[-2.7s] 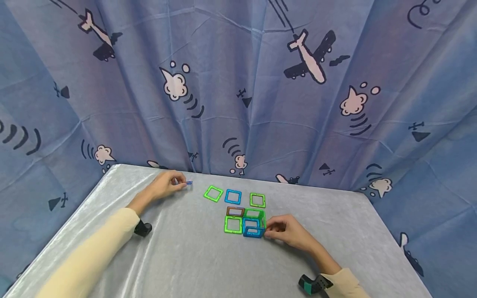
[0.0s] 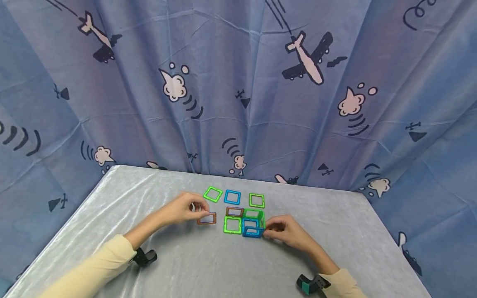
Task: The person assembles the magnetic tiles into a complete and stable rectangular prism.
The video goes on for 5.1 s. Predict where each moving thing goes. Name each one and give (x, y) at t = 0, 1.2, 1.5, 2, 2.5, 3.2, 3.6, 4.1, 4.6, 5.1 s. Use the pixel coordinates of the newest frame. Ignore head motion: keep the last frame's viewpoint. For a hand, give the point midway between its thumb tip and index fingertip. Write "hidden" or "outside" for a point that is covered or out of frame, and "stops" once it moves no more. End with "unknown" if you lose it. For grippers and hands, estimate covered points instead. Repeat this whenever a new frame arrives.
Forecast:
blue and red square magnetic tile: (206, 218) (226, 231) (228, 232) (231, 232) (232, 229) stops
left hand: (217, 214) (236, 225) (239, 227) (242, 227) (244, 225) (241, 225) (236, 228) (236, 229) (237, 228) (240, 229)

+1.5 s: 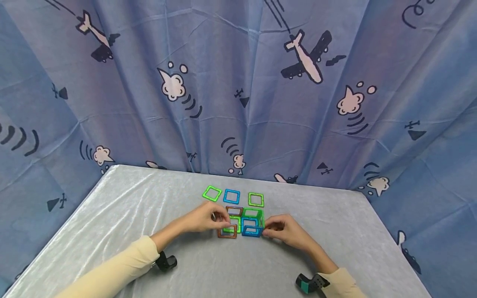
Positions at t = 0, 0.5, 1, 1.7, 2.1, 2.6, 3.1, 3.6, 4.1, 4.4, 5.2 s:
left hand: (238, 226) (242, 226) (244, 224) (240, 224) (235, 227) (235, 228) (237, 227) (240, 228) (250, 229) (252, 228) (243, 225)

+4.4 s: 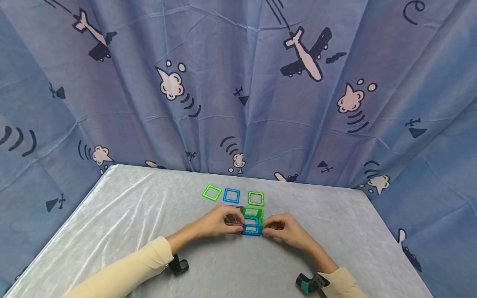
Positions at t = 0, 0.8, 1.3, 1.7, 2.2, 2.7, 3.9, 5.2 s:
green square magnetic tile: (212, 192) (212, 192) (212, 192) (212, 192) (212, 192) (212, 192) (212, 193) (203, 192)
left hand: (252, 227) (243, 224) (222, 220) (202, 208) (204, 201) (210, 200) (218, 197) (211, 194)

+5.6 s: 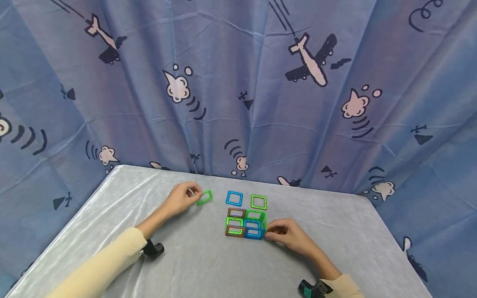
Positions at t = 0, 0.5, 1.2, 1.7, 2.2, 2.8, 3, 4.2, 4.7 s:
green square magnetic tile: (203, 198) (198, 201) (196, 204) (202, 207) (207, 211) (217, 216) (219, 217) (224, 220) (226, 220)
left hand: (211, 194) (204, 196) (202, 199) (209, 202) (214, 206) (225, 211) (226, 212) (233, 216) (236, 217)

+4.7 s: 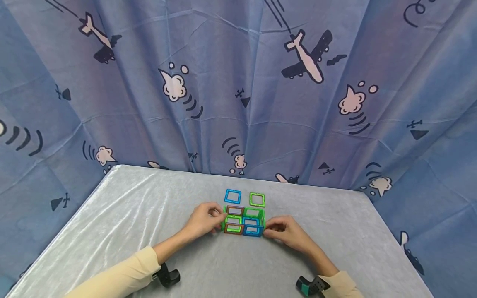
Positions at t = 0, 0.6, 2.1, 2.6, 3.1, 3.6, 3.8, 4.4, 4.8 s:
right hand: (271, 230) (271, 231) (278, 212) (276, 203) (270, 201) (267, 204) (267, 205) (273, 203) (277, 207)

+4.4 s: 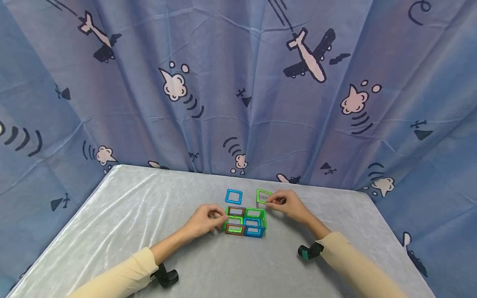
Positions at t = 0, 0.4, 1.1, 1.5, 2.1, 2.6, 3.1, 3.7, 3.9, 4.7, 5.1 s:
green square magnetic tile: (265, 197) (268, 200) (269, 203) (263, 209) (255, 217) stops
left hand: (236, 218) (236, 218) (235, 218) (235, 218) (236, 218) (236, 217) (231, 209) (225, 195) (226, 195) (235, 195) (237, 197)
right hand: (275, 204) (278, 207) (279, 212) (272, 218) (265, 225) stops

